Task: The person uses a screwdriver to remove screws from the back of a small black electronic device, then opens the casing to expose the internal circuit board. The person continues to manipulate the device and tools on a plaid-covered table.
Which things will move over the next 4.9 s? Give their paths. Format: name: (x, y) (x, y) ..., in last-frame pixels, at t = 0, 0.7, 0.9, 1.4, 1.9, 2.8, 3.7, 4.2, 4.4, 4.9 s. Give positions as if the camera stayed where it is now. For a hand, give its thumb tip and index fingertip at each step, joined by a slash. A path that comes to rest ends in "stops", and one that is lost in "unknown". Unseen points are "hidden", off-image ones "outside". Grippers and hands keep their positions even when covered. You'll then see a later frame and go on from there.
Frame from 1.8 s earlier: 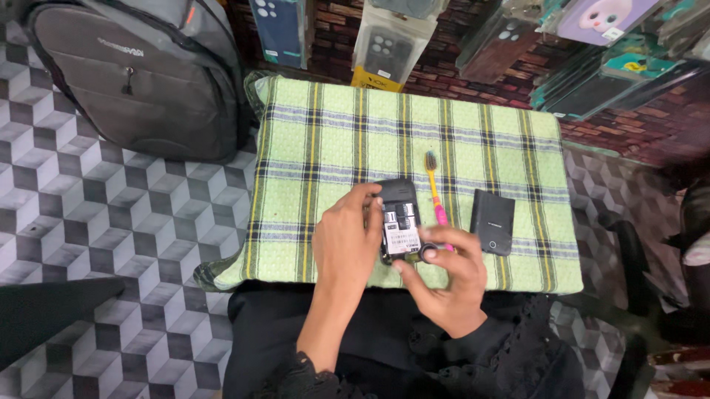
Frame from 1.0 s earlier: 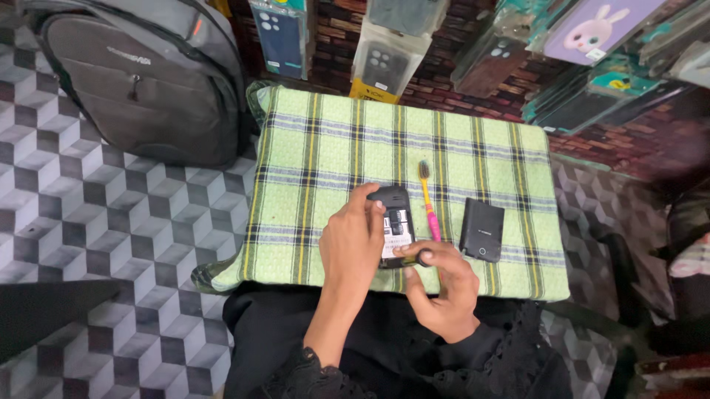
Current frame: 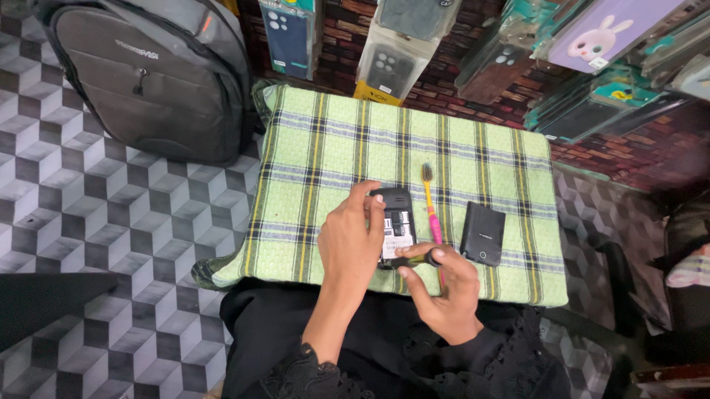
green and black screwdriver: (415, 260) (424, 253) (415, 255) (413, 257) (444, 247) (472, 243) (428, 254) (421, 269) (431, 274) (424, 274)
left hand: (377, 199)/(376, 187) (371, 216)/(371, 204) (368, 210)/(367, 199) (367, 207)/(367, 197) (384, 219)/(380, 217) (356, 218)/(356, 213) (364, 198)/(365, 196) (387, 192)/(413, 182) (386, 189)/(417, 178) (389, 192)/(420, 181)
right hand: (403, 271)/(433, 246) (410, 266)/(447, 240) (401, 268)/(431, 241) (400, 268)/(428, 243) (427, 257)/(479, 237) (462, 250)/(515, 219) (398, 265)/(419, 247) (394, 285)/(410, 258) (401, 282)/(419, 264) (397, 302)/(412, 270)

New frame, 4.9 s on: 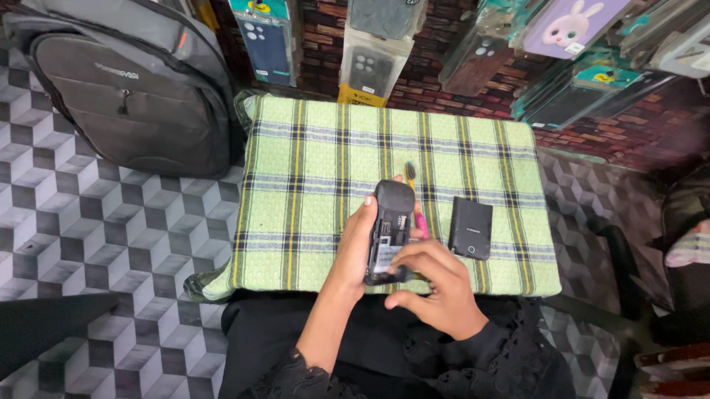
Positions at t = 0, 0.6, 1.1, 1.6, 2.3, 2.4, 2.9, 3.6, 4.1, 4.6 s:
black phone body with blue circuit board: (388, 233) (411, 267) (412, 270) (403, 231) (409, 234) (405, 233) (369, 222) (382, 227) (382, 230) (406, 238)
black phone rear housing with white label: (390, 231) (415, 265) (415, 269) (407, 227) (413, 233) (409, 232) (371, 220) (383, 225) (384, 228) (409, 236)
green and black screwdriver: (410, 274) (438, 242) (443, 243) (439, 259) (452, 264) (467, 263) (429, 270) (425, 276) (451, 262) (452, 253)
left hand: (370, 194)/(402, 181) (414, 226)/(437, 238) (419, 230)/(433, 247) (401, 212)/(411, 182) (391, 210)/(415, 183) (390, 212)/(409, 181) (329, 194)/(357, 163) (345, 194)/(377, 164) (349, 200)/(382, 168) (387, 222)/(413, 184)
right hand: (386, 303)/(398, 270) (429, 241)/(436, 209) (429, 238)/(439, 211) (397, 257)/(412, 238) (418, 254)/(431, 255) (436, 245)/(439, 240) (404, 297)/(407, 271) (406, 275)/(418, 278) (409, 276)/(435, 253) (420, 249)/(439, 244)

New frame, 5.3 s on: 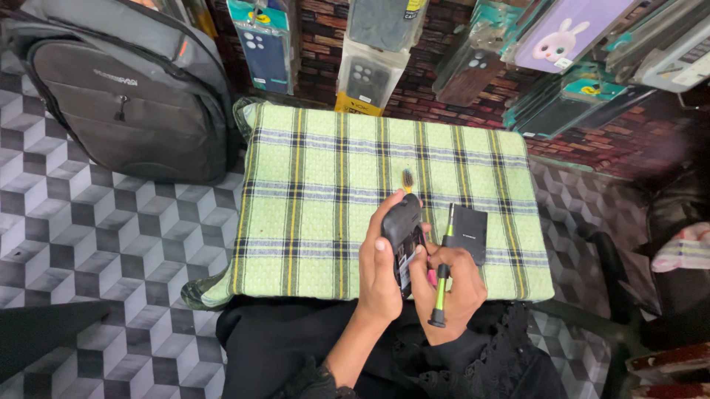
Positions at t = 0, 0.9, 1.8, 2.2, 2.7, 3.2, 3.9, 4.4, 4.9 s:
black phone body with blue circuit board: (402, 244) (390, 243) (379, 232) (391, 233) (377, 239) (364, 231) (390, 247) (397, 243) (402, 249)
black phone rear housing with white label: (406, 243) (392, 240) (383, 231) (399, 231) (455, 227) (485, 211) (491, 213) stops
green and black screwdriver: (444, 269) (446, 259) (423, 280) (437, 271) (485, 268) (499, 246) (511, 242) (499, 268) (477, 236)
left hand: (379, 238)/(401, 195) (354, 217)/(386, 183) (347, 219)/(352, 178) (372, 228)/(386, 184) (350, 226)/(367, 181) (323, 203)/(357, 175) (394, 227)/(401, 211) (396, 223)/(401, 211) (394, 223)/(408, 199)
right hand: (420, 249)/(436, 258) (414, 252)/(432, 251) (385, 287)/(404, 274) (400, 283)/(426, 260) (452, 278)/(480, 259) (481, 233)/(497, 227) (494, 239)/(491, 226) (472, 263)/(483, 246) (446, 241)/(469, 216)

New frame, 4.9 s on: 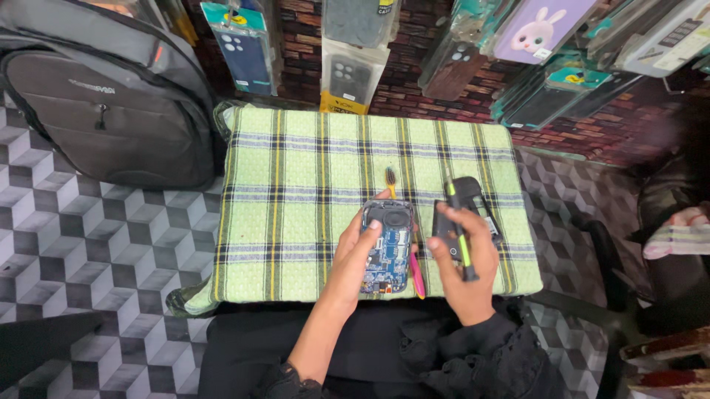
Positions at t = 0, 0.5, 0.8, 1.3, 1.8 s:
black phone body with blue circuit board: (386, 247) (396, 259) (396, 263) (395, 260) (397, 267)
green and black screwdriver: (459, 231) (431, 245) (430, 245) (483, 249) (469, 241)
left hand: (376, 221)/(391, 196) (385, 222)/(416, 205) (384, 223)/(418, 207) (391, 230)/(417, 217) (404, 244)/(405, 235)
right hand: (429, 237)/(450, 211) (409, 242)/(423, 234) (414, 238)/(422, 234) (466, 244)/(479, 231) (454, 242)/(542, 240)

